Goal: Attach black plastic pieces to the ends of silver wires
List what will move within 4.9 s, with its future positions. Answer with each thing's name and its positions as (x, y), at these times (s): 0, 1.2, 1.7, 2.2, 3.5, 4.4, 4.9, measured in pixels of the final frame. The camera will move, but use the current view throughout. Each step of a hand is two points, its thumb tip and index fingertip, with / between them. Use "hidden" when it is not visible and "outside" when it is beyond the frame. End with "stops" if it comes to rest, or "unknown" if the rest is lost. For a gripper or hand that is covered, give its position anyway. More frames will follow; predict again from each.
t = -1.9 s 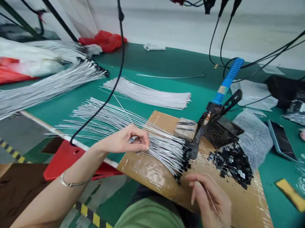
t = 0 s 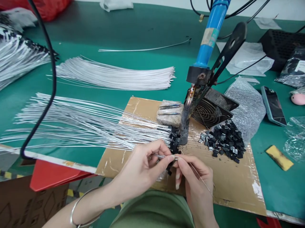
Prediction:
thin solder wire: (201, 179) (203, 178) (201, 176) (203, 177) (203, 178) (230, 183) (212, 178)
small black plastic piece: hidden hidden hidden hidden (216, 154) (217, 155) (185, 155)
left hand: (174, 155)/(168, 164) (177, 156)/(171, 163) (174, 151)/(169, 158) (175, 153)/(172, 161) (177, 156)/(173, 163) (173, 152)/(174, 157) (175, 153)/(174, 159)
right hand: (180, 158)/(174, 159) (182, 157)/(176, 159) (181, 156)/(175, 154) (181, 157)/(178, 157) (183, 157)/(178, 157) (218, 154)/(217, 155) (186, 151)/(182, 150)

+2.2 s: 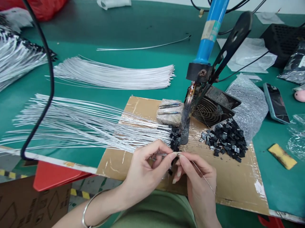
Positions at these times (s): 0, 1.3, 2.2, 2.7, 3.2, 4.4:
thin solder wire: (204, 177) (205, 179) (232, 182) (213, 178) (210, 179) (207, 173)
small bunch of silver wires: (119, 142) (122, 142) (123, 141) (122, 141) (124, 140) (122, 134)
small black plastic piece: hidden (217, 154) (218, 155) (185, 155) (181, 152) (180, 137)
left hand: (175, 153)/(173, 161) (177, 156)/(173, 163) (174, 152)/(174, 157) (175, 153)/(174, 159) (177, 152)/(177, 161) (176, 138)/(175, 144)
right hand: (181, 157)/(178, 157) (183, 157)/(178, 157) (219, 154)/(218, 154) (187, 151)/(182, 150) (183, 151)/(178, 149) (189, 151)/(191, 159)

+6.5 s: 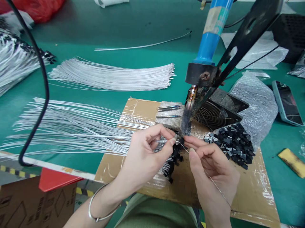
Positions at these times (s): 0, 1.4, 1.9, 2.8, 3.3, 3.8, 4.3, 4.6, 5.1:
thin solder wire: (210, 178) (208, 179) (207, 180) (202, 181) (201, 183) stops
right hand: (190, 150)/(192, 161) (189, 150)/(190, 161) (188, 151)/(189, 161) (186, 152)/(186, 160) (185, 152)/(185, 159) stops

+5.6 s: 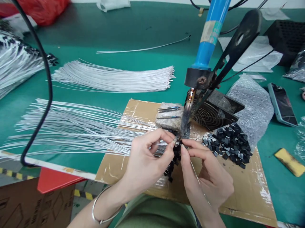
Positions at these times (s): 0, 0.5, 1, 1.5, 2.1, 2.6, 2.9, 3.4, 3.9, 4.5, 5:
thin solder wire: (198, 181) (200, 178) (203, 178) (204, 178) (234, 174) (253, 171) (252, 170) (240, 175) (233, 175) (201, 190) (196, 190)
small bunch of silver wires: hidden hidden hidden hidden hidden hidden (118, 81) (86, 106) (118, 89) (103, 126) (107, 136)
left hand: (173, 141)/(176, 149) (173, 142)/(173, 148) (174, 141)/(172, 146) (173, 141)/(172, 147) (148, 117)/(150, 116) (144, 86)/(142, 89) (138, 82)/(133, 84) (126, 126)/(121, 130) (136, 84)/(135, 88) (137, 150)/(130, 152) (148, 154)/(146, 158)

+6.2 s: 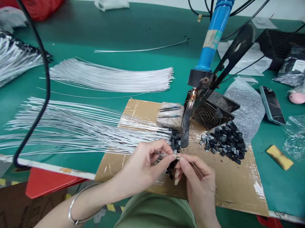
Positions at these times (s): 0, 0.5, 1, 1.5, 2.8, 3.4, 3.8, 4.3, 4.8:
thin solder wire: (204, 178) (205, 175) (204, 175) (204, 179) (205, 171) (205, 179) (228, 182) (227, 180) (233, 183)
left hand: (177, 155)/(171, 164) (177, 157)/(172, 166) (176, 156)/(172, 165) (174, 153)/(173, 162) (173, 154)/(173, 164) (175, 153)/(174, 161) (174, 152)/(174, 156) (173, 152)/(175, 158) (172, 150)/(173, 157)
right hand: (181, 158)/(176, 158) (182, 159)/(177, 161) (183, 158)/(177, 160) (182, 155)/(177, 157) (182, 159)/(179, 162) (184, 157)/(179, 157) (202, 153)/(200, 149) (209, 152)/(209, 151) (211, 153)/(209, 152)

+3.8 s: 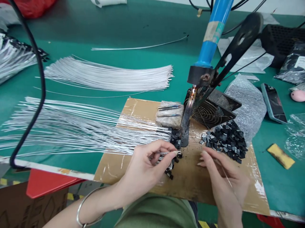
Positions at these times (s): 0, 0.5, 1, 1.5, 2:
thin solder wire: (229, 182) (228, 180) (233, 182) (211, 179) (209, 177)
small black plastic piece: hidden (208, 149) (209, 150) (181, 155) (180, 154)
right hand: (202, 153)/(200, 149) (209, 151)/(209, 150) (211, 152)/(209, 152) (185, 152)/(183, 153) (183, 153)/(181, 153)

